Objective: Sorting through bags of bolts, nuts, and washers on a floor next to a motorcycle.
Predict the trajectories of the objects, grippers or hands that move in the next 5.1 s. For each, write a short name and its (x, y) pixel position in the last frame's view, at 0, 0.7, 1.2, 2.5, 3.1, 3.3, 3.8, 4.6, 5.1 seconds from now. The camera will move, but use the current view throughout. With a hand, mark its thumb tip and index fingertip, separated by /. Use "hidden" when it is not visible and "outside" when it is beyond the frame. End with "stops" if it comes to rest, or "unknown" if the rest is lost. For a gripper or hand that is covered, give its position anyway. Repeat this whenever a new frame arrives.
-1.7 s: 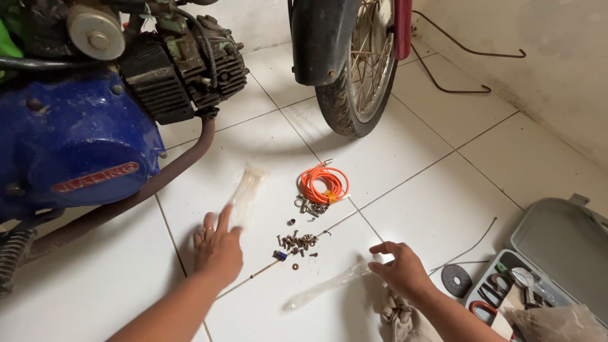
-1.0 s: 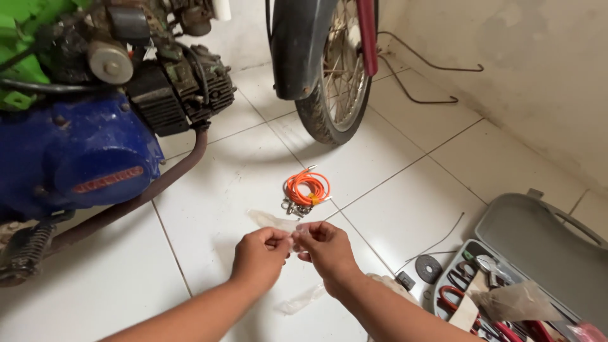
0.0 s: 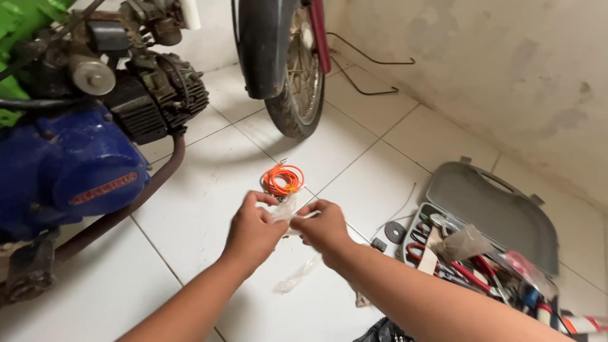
small translucent plastic bag: (283, 211) (274, 219) (240, 216) (247, 214) (251, 229) (252, 230) (252, 229) (247, 237) (246, 238)
left hand: (291, 218)/(279, 205) (265, 228)/(269, 217) (252, 216)/(244, 211) (255, 218)/(246, 206) (254, 239)/(248, 213) (255, 242)/(249, 216) (257, 239)/(249, 218) (246, 236)/(241, 227) (242, 239)/(239, 228)
right hand: (289, 222)/(299, 217) (282, 231)/(273, 219) (282, 216)/(256, 206) (311, 197)/(313, 200) (296, 240)/(283, 234) (293, 242)/(281, 236) (262, 220)/(260, 215) (315, 228)/(295, 219) (311, 236)/(294, 229)

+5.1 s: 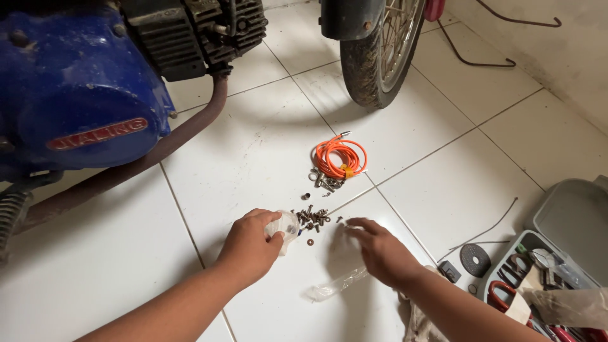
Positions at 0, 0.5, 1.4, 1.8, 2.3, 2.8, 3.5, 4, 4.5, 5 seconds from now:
small translucent plastic bag: (284, 227) (284, 229) (281, 230) (277, 231) (283, 232) (296, 221) (298, 220) (287, 223) (286, 227) (286, 228)
short dark screw: (339, 219) (339, 219) (374, 221) (398, 222) (387, 231) hidden hidden hidden hidden hidden
left hand: (280, 235)/(278, 218) (280, 238)/(279, 219) (278, 240)/(277, 220) (275, 243)/(273, 221) (280, 245)/(280, 222) (295, 232)/(292, 214) (293, 228)/(295, 210) (284, 229)/(283, 212) (281, 232)/(282, 215) (282, 237)/(283, 217)
right hand: (366, 247)/(345, 232) (352, 237)/(357, 233) (380, 209)/(373, 214) (426, 185)/(373, 179) (399, 201)/(359, 204) (348, 209)/(338, 215) (352, 196)/(341, 190) (358, 236)/(333, 224) (361, 232)/(355, 227) (386, 180)/(348, 184)

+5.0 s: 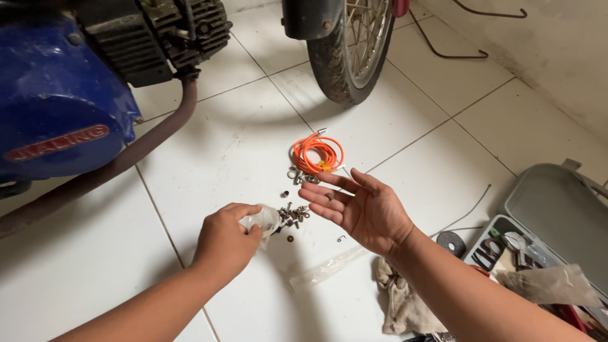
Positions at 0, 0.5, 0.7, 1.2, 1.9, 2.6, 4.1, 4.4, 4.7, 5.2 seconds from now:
small translucent plastic bag: (263, 221) (268, 223) (268, 224) (271, 223) (264, 222) (269, 216) (266, 221) (266, 219) (266, 218) (275, 217)
small metal screw: (330, 197) (326, 208) (325, 210) hidden hidden hidden hidden hidden hidden hidden
thin metal bolt: hidden hidden hidden hidden hidden hidden (335, 213) (338, 191) (335, 189) hidden
left hand: (259, 230)/(261, 212) (264, 231)/(265, 213) (265, 233)/(265, 214) (269, 233)/(270, 213) (258, 231)/(261, 212) (263, 227)/(266, 209) (260, 232)/(263, 212) (261, 230)/(263, 211) (261, 228)/(264, 208) (273, 226)/(275, 208)
right hand: (353, 168)/(318, 175) (349, 182)/(313, 179) (346, 182)/(310, 179) (298, 183)/(275, 188) (312, 270)/(312, 262) (306, 190)/(302, 187) (342, 216)/(346, 209) (343, 196)/(330, 188) (344, 187)/(317, 175) (290, 215)/(286, 206)

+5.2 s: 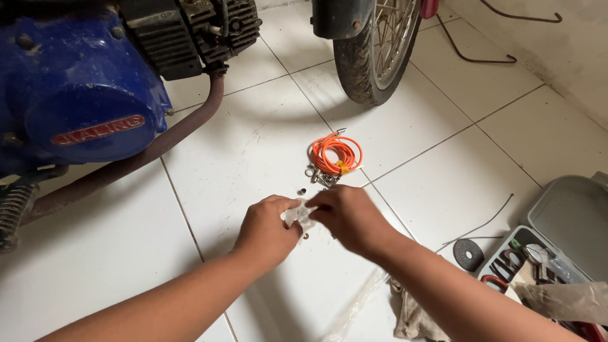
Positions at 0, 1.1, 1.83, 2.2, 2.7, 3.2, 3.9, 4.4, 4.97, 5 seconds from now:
right hand: (315, 215)/(311, 205) (355, 208)/(351, 206) (325, 203)/(314, 197) (350, 189)/(343, 184) (367, 236)/(365, 234) (370, 177)/(339, 175) (344, 184)/(333, 181) (344, 240)/(340, 232) (349, 232)/(346, 223) (346, 234)/(342, 223)

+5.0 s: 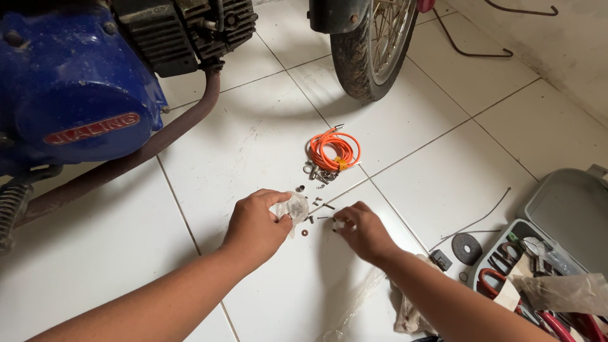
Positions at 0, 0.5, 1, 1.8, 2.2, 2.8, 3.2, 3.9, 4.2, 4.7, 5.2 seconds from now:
small translucent plastic bag: (292, 208) (290, 208) (290, 209) (294, 209) (293, 209) (290, 210) (289, 210) (294, 215) (300, 203) (279, 226) (311, 209)
small metal nuts: hidden hidden hidden hidden hidden hidden hidden (387, 217) (381, 214) (374, 211) (366, 208)
left hand: (288, 221)/(289, 200) (285, 219)/(288, 199) (285, 221)/(288, 200) (289, 220)/(292, 198) (288, 221)/(291, 201) (284, 222)/(287, 201) (285, 222)/(287, 201) (286, 227)/(290, 204) (292, 218)/(296, 194) (276, 241)/(277, 214) (306, 219)/(304, 193)
right hand: (341, 229)/(337, 219) (362, 218)/(355, 208) (352, 226)/(353, 220) (350, 184)/(332, 184) (332, 197)/(329, 190) (349, 247)/(340, 241) (343, 212)/(340, 213) (404, 181)/(363, 178) (403, 200)/(373, 184) (399, 205)/(380, 200) (415, 168)/(365, 190)

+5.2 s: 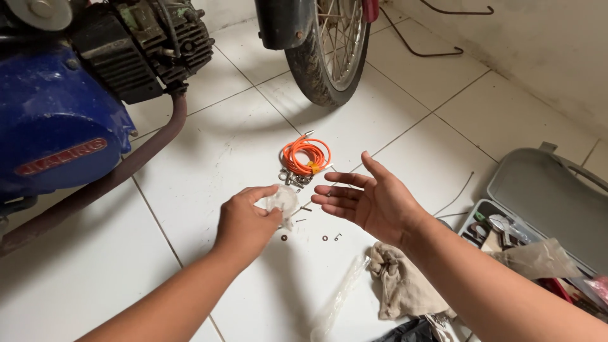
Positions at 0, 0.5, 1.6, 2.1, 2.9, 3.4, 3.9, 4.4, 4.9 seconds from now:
small translucent plastic bag: (282, 202) (294, 199) (259, 196) (251, 201) (274, 205) (278, 209) (268, 208) (267, 213) (268, 214)
left hand: (278, 212)/(274, 189) (297, 209)/(295, 189) (257, 206)/(254, 185) (250, 212)/(248, 190) (267, 219)/(268, 195) (273, 223)/(275, 200) (266, 221)/(266, 198) (263, 225)/(265, 202) (263, 226)/(265, 202)
right hand: (365, 152)/(326, 178) (307, 173)/(302, 172) (309, 230)/(301, 219) (318, 236)/(307, 229) (326, 173)/(303, 177) (317, 178)/(316, 175) (324, 226)/(310, 218) (321, 246)/(317, 236) (330, 240)/(329, 239)

